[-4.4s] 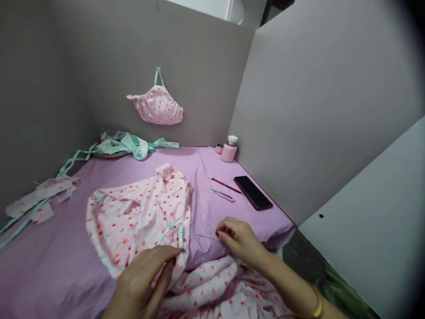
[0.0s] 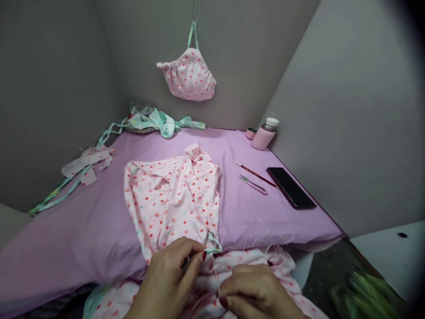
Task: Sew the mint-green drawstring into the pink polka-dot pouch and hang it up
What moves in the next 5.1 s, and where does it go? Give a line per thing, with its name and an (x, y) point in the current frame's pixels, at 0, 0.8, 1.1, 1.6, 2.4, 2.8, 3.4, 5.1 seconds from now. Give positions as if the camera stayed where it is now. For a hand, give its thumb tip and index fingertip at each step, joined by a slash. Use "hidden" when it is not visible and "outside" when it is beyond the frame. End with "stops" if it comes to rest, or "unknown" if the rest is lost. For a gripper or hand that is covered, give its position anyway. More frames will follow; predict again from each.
mint-green drawstring: (211, 250) (206, 247) (203, 251) (202, 250) (201, 252) (199, 250) (198, 251) (205, 270)
sewing needle with white thread: (218, 288) (216, 253) (206, 256) (205, 256) (203, 262) (201, 260) (200, 261) (203, 256)
left hand: (200, 252)/(207, 261) (194, 254)/(202, 258) (195, 259)/(203, 263) (194, 260)/(200, 265) (192, 267)/(202, 267) (192, 266)/(198, 262) (190, 268)/(197, 262) (192, 271)/(204, 269)
right hand: (225, 292)/(221, 305) (226, 258)/(215, 260) (218, 265)/(203, 264) (220, 265)/(203, 260) (214, 266)/(201, 274) (209, 267)/(194, 262) (211, 269)/(195, 267) (200, 249)/(203, 261)

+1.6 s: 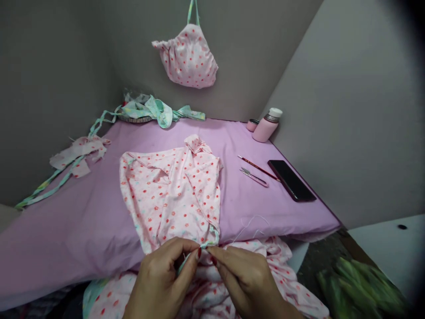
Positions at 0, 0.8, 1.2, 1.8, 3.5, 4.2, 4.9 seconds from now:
mint-green drawstring: (205, 245) (204, 247) (202, 246) (201, 247) (210, 268) (202, 280) (201, 277)
sewing needle with white thread: (207, 250) (205, 256) (203, 254) (202, 255) (206, 251) (279, 147) (202, 239)
left hand: (196, 254)/(203, 259) (194, 261)/(204, 262) (194, 260)/(201, 257) (192, 263)/(199, 257) (195, 266)/(207, 264) (194, 277)/(199, 284) (191, 278)/(196, 286)
right hand: (223, 259)/(205, 254) (217, 260)/(204, 268) (212, 262)/(196, 256) (214, 263)/(197, 262) (202, 244)/(206, 257) (270, 135)/(271, 139) (201, 241)/(208, 244)

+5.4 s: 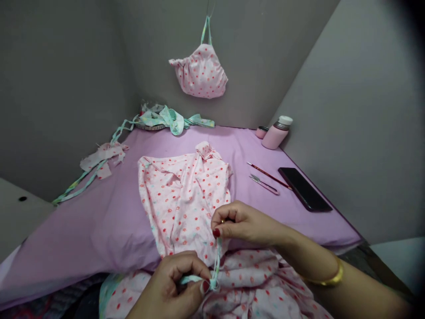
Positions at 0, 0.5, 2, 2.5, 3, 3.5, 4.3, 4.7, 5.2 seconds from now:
mint-green drawstring: (214, 280) (216, 283) (219, 292) (212, 274) (210, 264) (213, 260) (207, 245) (208, 246) (205, 250)
sewing needle with white thread: (214, 232) (213, 216) (252, 156) (219, 161) (213, 248) (215, 246) hidden hidden hidden
left hand: (208, 280)/(210, 290) (205, 283)/(210, 292) (202, 298)/(218, 303) (202, 272)/(209, 282) (202, 263)/(206, 276) (202, 268)/(212, 257) (201, 244)/(202, 250) (196, 253)/(207, 246) (196, 259)/(201, 260)
right hand: (213, 241)/(214, 244) (212, 214)/(215, 219) (255, 153)/(253, 154) (225, 166)/(221, 167) (214, 256)/(219, 262) (212, 257)/(219, 262) (213, 251)/(210, 252) (210, 257)/(211, 260) (211, 252)/(210, 263)

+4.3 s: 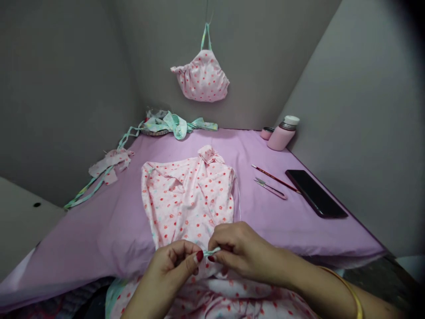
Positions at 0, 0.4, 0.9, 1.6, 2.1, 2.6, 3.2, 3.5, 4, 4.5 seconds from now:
mint-green drawstring: (208, 253) (209, 254) (205, 258) (207, 263) (211, 273) (212, 275) (205, 254) (200, 248) (194, 244) (190, 242)
sewing needle with white thread: hidden hidden hidden hidden (217, 245) (195, 243) (196, 251) (172, 236) (192, 252) (189, 250)
left hand: (201, 253)/(203, 258) (196, 261)/(206, 255) (196, 268)/(201, 269) (195, 265)/(205, 268) (189, 301)/(205, 287) (198, 275)/(204, 284) (200, 253)/(194, 259) (197, 249)/(190, 256) (193, 253)/(186, 256) (190, 257)/(185, 253)
right hand: (213, 259)/(211, 261) (210, 266)/(211, 269) (211, 261)/(210, 273) (210, 264)/(205, 273) (223, 242)/(219, 253) (202, 235)/(195, 242) (203, 250)/(199, 255) (203, 229)/(200, 234) (203, 256)/(192, 255) (195, 255)/(189, 249)

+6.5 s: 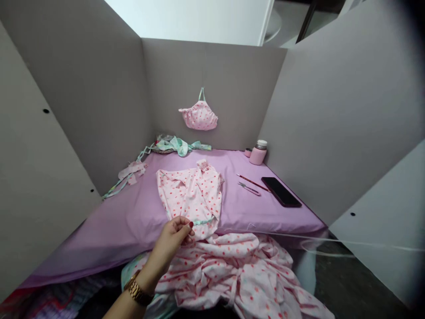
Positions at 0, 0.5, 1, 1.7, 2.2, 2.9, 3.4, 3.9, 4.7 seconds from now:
mint-green drawstring: (201, 222) (199, 226) (200, 227) (202, 226) (202, 224) (202, 225) (204, 231) (204, 232) (208, 235)
sewing needle with white thread: (224, 232) (204, 232) (202, 230) (203, 226) (206, 224) (211, 221) (205, 226) (206, 231) (208, 232)
left hand: (196, 222)/(190, 225) (196, 226)/(192, 230) (196, 231)/(199, 232) (198, 226)/(204, 230) (197, 224)/(199, 230) (196, 227)/(199, 232) (197, 231)/(202, 234) (197, 230)/(202, 234) (204, 230)/(207, 237)

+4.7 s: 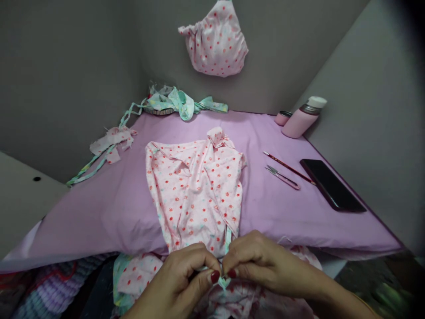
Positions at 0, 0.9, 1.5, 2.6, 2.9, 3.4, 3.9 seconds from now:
mint-green drawstring: (224, 281) (221, 278) (218, 279) (216, 281) (216, 282) (215, 282) (217, 269)
left hand: (217, 271)/(222, 281) (217, 268)/(219, 281) (218, 265)/(218, 281) (216, 268)/(215, 283) (216, 268)/(214, 283) (213, 269)/(215, 284) (217, 267)/(216, 273)
right hand: (227, 275)/(218, 284) (229, 271)/(214, 279) (229, 271)/(224, 288) (225, 276)/(216, 290) (229, 277)/(212, 285) (226, 281)/(217, 297) (223, 266)/(216, 276)

